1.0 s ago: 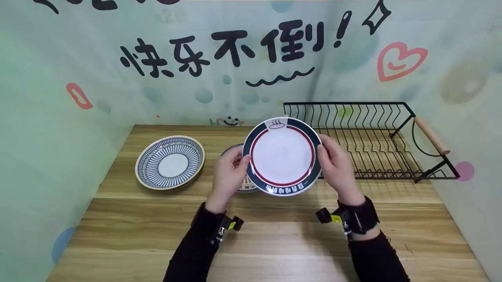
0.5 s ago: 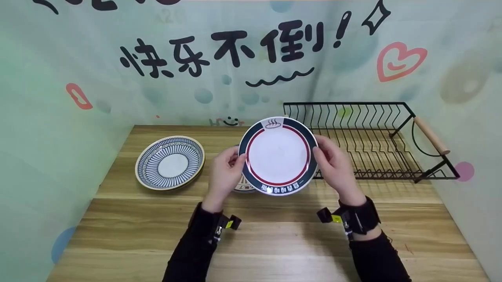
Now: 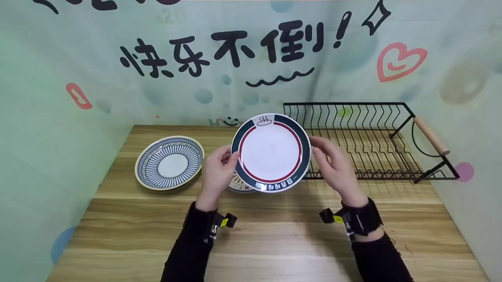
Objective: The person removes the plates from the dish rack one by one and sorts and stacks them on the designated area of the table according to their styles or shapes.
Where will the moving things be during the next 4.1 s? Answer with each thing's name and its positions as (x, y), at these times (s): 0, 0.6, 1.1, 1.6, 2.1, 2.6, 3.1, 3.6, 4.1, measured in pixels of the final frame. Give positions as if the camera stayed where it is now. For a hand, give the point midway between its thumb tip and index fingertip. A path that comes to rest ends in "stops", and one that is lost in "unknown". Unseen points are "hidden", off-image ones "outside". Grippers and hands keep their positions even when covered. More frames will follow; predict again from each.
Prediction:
white plate with dark green rim and red ring: (271, 153) (261, 151) (254, 151) (249, 153) (246, 158) (244, 161) (243, 163) stops
left hand: (236, 146) (227, 144) (223, 145) (220, 147) (219, 151) (219, 154) (219, 156) (219, 158) (219, 162)
right hand: (309, 138) (312, 141) (316, 142) (320, 145) (323, 145) (325, 147) (328, 147) (330, 148) (331, 150)

